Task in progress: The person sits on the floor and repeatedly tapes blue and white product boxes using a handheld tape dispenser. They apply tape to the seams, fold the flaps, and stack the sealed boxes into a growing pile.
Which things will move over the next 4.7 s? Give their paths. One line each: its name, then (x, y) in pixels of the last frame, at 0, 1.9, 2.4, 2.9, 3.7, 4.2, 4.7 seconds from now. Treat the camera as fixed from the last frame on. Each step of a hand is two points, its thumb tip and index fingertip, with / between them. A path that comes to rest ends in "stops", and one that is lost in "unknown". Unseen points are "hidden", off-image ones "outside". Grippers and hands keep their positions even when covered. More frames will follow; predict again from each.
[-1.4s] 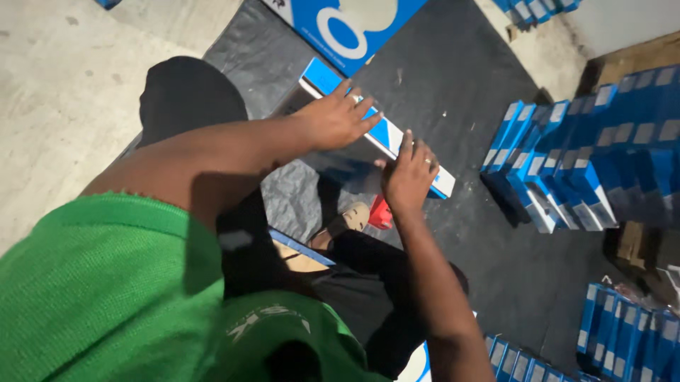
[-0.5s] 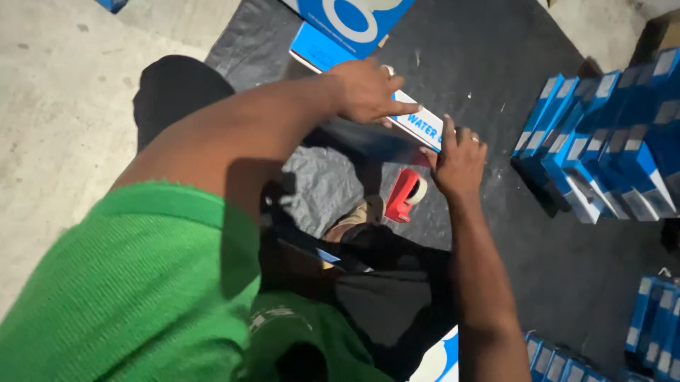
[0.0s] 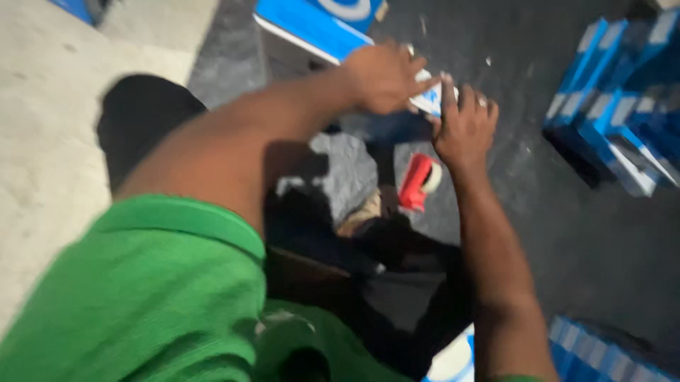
blue and white toilet seat cover box: (345, 69) (368, 102) hidden hidden (336, 84) (335, 88) (339, 92)
left hand: (413, 114)/(441, 80) (370, 110)/(397, 81) unknown
right hand: (429, 118)/(450, 78) (401, 196)/(397, 198) (401, 207)/(398, 205) (397, 200)/(393, 200) (494, 195)/(492, 188) (450, 153)/(441, 157) (440, 148)/(432, 155)

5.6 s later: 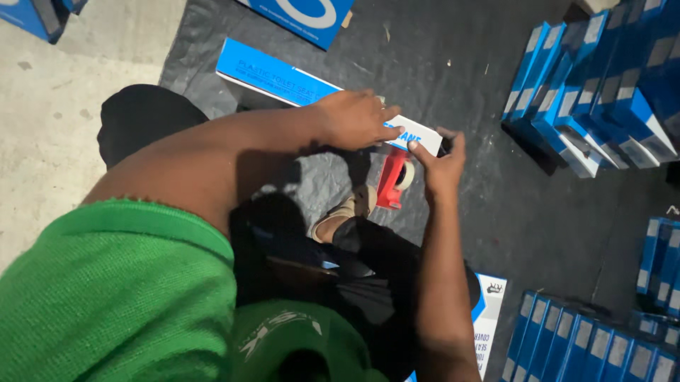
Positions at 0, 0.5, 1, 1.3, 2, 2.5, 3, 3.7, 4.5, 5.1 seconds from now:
blue and white toilet seat cover box: (319, 98) (321, 91) (348, 89) (352, 92) (352, 84) (360, 85) (333, 96) (320, 103) (304, 110) (352, 89)
left hand: (378, 139)/(400, 131) (383, 139)/(405, 128) (322, 92)/(350, 54) (315, 92)/(342, 53) (310, 85)/(319, 43) (285, 79)/(284, 45) (266, 81)/(246, 63) (250, 85)/(221, 84) (223, 88)/(215, 79) (269, 87)/(260, 65)
right hand: (415, 146)/(437, 131) (401, 149)/(431, 121) (430, 120)/(461, 83) (427, 118)/(458, 77) (443, 173)/(465, 154) (394, 210)/(396, 201) (381, 200)/(384, 197) (380, 195)/(374, 204) (381, 208)/(374, 203) (372, 196)/(367, 197)

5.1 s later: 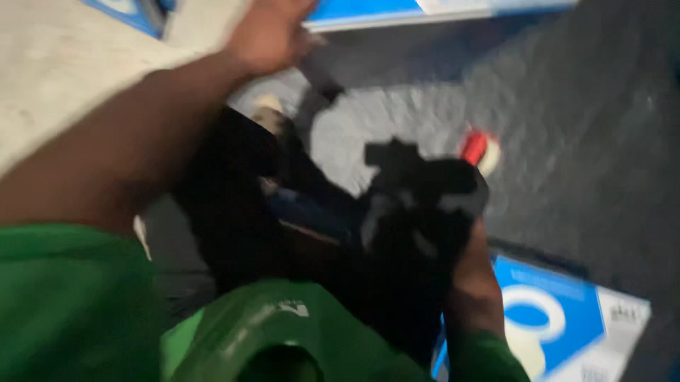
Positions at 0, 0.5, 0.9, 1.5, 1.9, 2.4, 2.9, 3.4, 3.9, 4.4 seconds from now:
blue and white toilet seat cover box: (414, 32) (412, 21) (365, 20) (374, 23) (383, 22) (378, 17) (378, 20) (393, 31) (402, 96) outside
left hand: (313, 42)/(305, 18) (342, 41)/outside (348, 44)/(351, 10) (357, 46)/(363, 22) (350, 40)/(363, 20) (355, 39)/(364, 12) (358, 45)/(369, 21) (350, 9)/outside outside (637, 108)/(626, 22)
right hand: (455, 172)/(451, 173) (577, 170)/(565, 168) (407, 32)/(404, 43) (408, 24)/(409, 40) (411, 31)/(435, 45) (386, 38)/outside (396, 29)/outside outside (422, 107)/(444, 98) outside

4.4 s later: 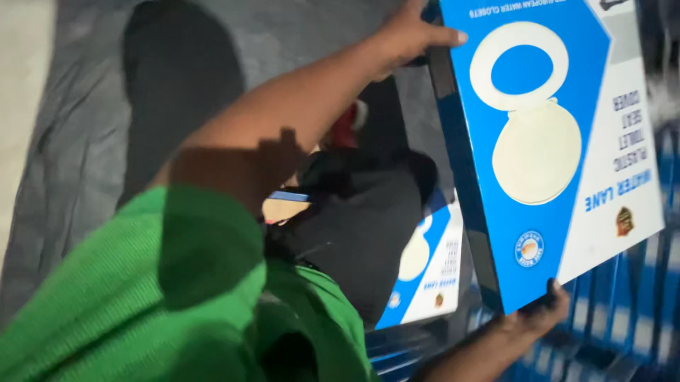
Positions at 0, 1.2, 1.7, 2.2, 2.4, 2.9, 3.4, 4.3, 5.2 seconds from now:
blue and white toilet seat cover box: (547, 143) (428, 254) (431, 252) (418, 225) stops
blue and white toilet seat cover box: outside outside outside outside outside outside outside outside (301, 13)
left hand: (456, 48)/(436, 1) (375, 202)/(372, 202) (398, 198)/(396, 197) (310, 54)/(306, 43) (235, 20)/(228, 19) outside (302, 67)/outside outside outside
right hand: (549, 290)/(549, 255) (409, 320)/(402, 318) (416, 318)/(413, 329) (460, 175)/(476, 177) (426, 22)/outside outside outside outside (389, 40)/(415, 19)

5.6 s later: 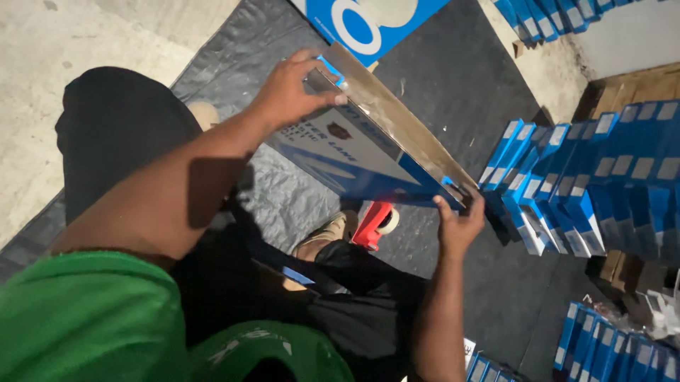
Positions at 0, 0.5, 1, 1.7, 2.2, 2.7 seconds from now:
blue and white toilet seat cover box: (367, 143) (368, 139) (364, 143) (363, 142) (363, 139) (353, 142)
left hand: (340, 103)/(329, 73) (341, 91)/(329, 67) (337, 89)/(301, 35) (342, 102)/(357, 87) (352, 122)/(378, 100) (369, 166)/(397, 136)
right hand: (436, 198)/(457, 190) (459, 194)/(461, 188) (439, 177)/(481, 171) (403, 143)/(413, 125) (377, 158)/(406, 125) (390, 185)/(422, 151)

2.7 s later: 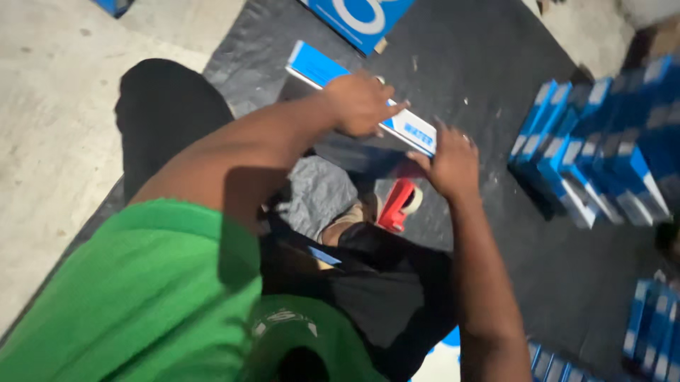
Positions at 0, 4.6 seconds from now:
left hand: (378, 139)/(404, 104) (373, 117)/(395, 107)
right hand: (404, 157)/(433, 118) (387, 215)/(381, 208)

